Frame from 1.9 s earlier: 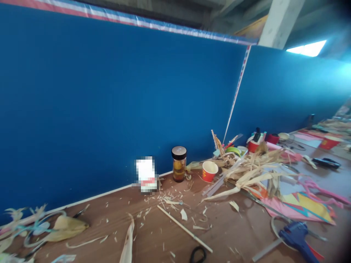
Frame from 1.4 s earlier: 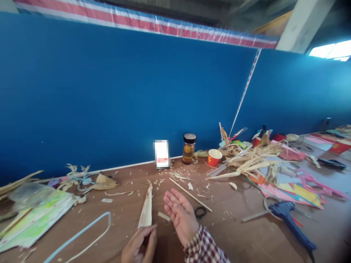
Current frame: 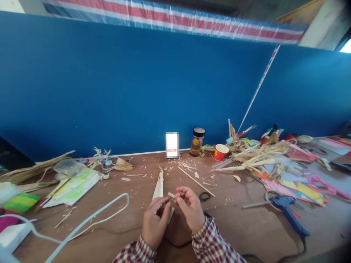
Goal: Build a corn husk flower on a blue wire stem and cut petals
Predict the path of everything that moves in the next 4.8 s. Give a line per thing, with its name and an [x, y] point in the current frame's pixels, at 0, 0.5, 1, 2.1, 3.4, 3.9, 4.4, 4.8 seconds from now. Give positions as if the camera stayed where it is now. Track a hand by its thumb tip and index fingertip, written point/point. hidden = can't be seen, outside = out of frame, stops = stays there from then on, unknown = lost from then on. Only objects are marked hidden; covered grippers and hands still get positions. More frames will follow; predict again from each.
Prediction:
pale corn husk: [159, 188] [159, 188] [159, 188] [159, 188] [159, 188] [159, 188] [158, 191] [170, 191]
left hand: [169, 205]/[171, 199] [170, 204]/[173, 200] [171, 203]/[172, 203] [152, 194]/[153, 204] [179, 223]/[174, 191] [158, 195]/[156, 183] [155, 196]/[152, 198] [164, 196]/[163, 200]
right hand: [177, 197]/[177, 191] [175, 203]/[173, 198] [176, 202]/[173, 196] [191, 190]/[182, 184] [209, 190]/[185, 190] [226, 178]/[226, 173] [192, 215]/[188, 205] [172, 201]/[171, 196]

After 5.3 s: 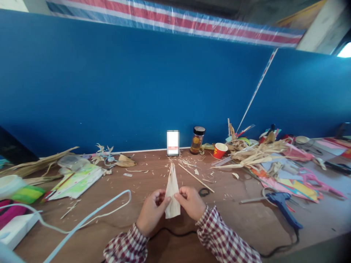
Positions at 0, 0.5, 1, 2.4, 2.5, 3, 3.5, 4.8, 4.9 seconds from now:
pale corn husk: [173, 194] [167, 188] [157, 183] [164, 186] [164, 185] [165, 185] [165, 185] [167, 187] [168, 188]
short corn husk strip: [171, 209] [171, 209] [170, 211] [165, 192] [164, 192] [165, 191] [165, 191] hidden hidden
left hand: [171, 197]/[168, 195] [169, 194]/[166, 193] [159, 187]/[158, 188] [169, 196]/[171, 192] [169, 196]/[171, 193] [169, 195]/[171, 195] [168, 193]/[170, 194] [172, 201]/[170, 187] [172, 203]/[171, 188]
right hand: [175, 193]/[177, 201] [175, 188]/[174, 194] [172, 205]/[176, 202] [168, 197]/[169, 191] [168, 198]/[169, 192] [166, 197]/[168, 192] [167, 197]/[168, 191] [168, 196]/[168, 186] [168, 196]/[167, 187]

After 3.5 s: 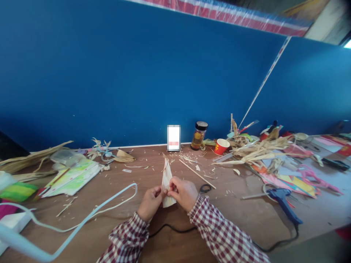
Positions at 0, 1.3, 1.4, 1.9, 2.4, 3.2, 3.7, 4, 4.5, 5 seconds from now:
black-handled scissors: [204, 191] [204, 191] [204, 191] [204, 191] [204, 191] [199, 196] [198, 198] [208, 194] [195, 198] [178, 202]
left hand: [170, 190]/[172, 191] [174, 199]/[172, 183] [174, 200]/[172, 184] [169, 189]/[168, 188] [166, 188]/[165, 188] [162, 185]/[160, 184] stops
right hand: [169, 194]/[170, 188] [169, 193]/[169, 182] [170, 193]/[169, 183] [170, 184]/[174, 177] [168, 183]/[172, 178] [203, 203]/[204, 196] [211, 203]/[205, 200] [215, 202]/[209, 196] [193, 210]/[188, 194] [176, 210]/[175, 206]

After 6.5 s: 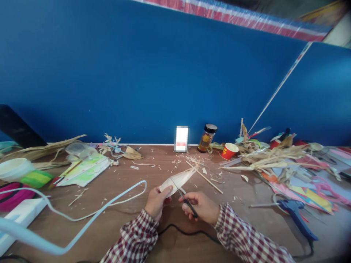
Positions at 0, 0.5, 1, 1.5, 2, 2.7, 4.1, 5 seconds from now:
pale corn husk: [177, 182] [176, 182] [176, 182] [176, 183] [176, 182] [175, 182] [173, 182] [166, 187]

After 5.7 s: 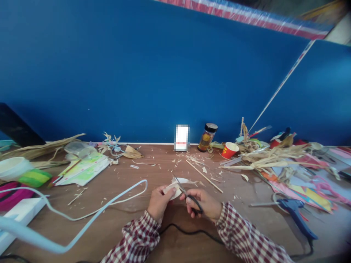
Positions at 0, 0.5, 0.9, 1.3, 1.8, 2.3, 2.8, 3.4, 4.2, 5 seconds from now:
pale corn husk: [173, 191] [172, 190] [172, 189] [172, 190] [166, 184] [165, 183] [172, 188] [174, 191] [174, 191] [171, 184]
black-handled scissors: [187, 196] [186, 195] [186, 195] [187, 195] [200, 179] [197, 184] [186, 197] [186, 198] [187, 198] [204, 188]
left hand: [177, 188]/[175, 191] [174, 189]/[174, 195] [175, 191]/[174, 198] [173, 190]/[172, 198] [170, 183]/[168, 184] [169, 184]/[168, 186] [175, 190]/[175, 190] [177, 192]/[177, 193] [178, 192]/[176, 193] [173, 187]/[174, 183]
right hand: [185, 198]/[181, 200] [183, 197]/[179, 200] [183, 198]/[180, 200] [183, 200]/[181, 201] [198, 187]/[203, 182] [194, 191]/[193, 180] [184, 207]/[180, 193] [184, 206]/[179, 196] [184, 203]/[182, 195] [212, 191]/[211, 190]

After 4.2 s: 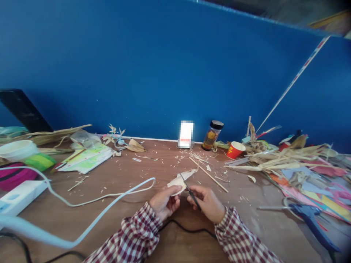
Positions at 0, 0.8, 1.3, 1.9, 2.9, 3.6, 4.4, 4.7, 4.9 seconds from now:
pale corn husk: [177, 185] [174, 177] [180, 182] [189, 167] [177, 180] [177, 181] [179, 179] [174, 173] [178, 176]
black-handled scissors: [190, 191] [209, 185] [214, 184] stops
left hand: [181, 187]/[179, 187] [176, 180]/[176, 177] [179, 180]/[178, 181] [168, 171]/[169, 165] [175, 175]/[175, 179] [171, 175]/[173, 178] [175, 176]/[175, 179] [170, 174]/[170, 179] [172, 176]/[173, 180]
right hand: [187, 197]/[184, 190] [216, 189]/[216, 188] [182, 188]/[183, 182] [189, 167]/[189, 169] [180, 177]/[181, 181] [185, 175]/[183, 180] [186, 173]/[185, 184] [190, 169]/[187, 172] [181, 176]/[180, 179]

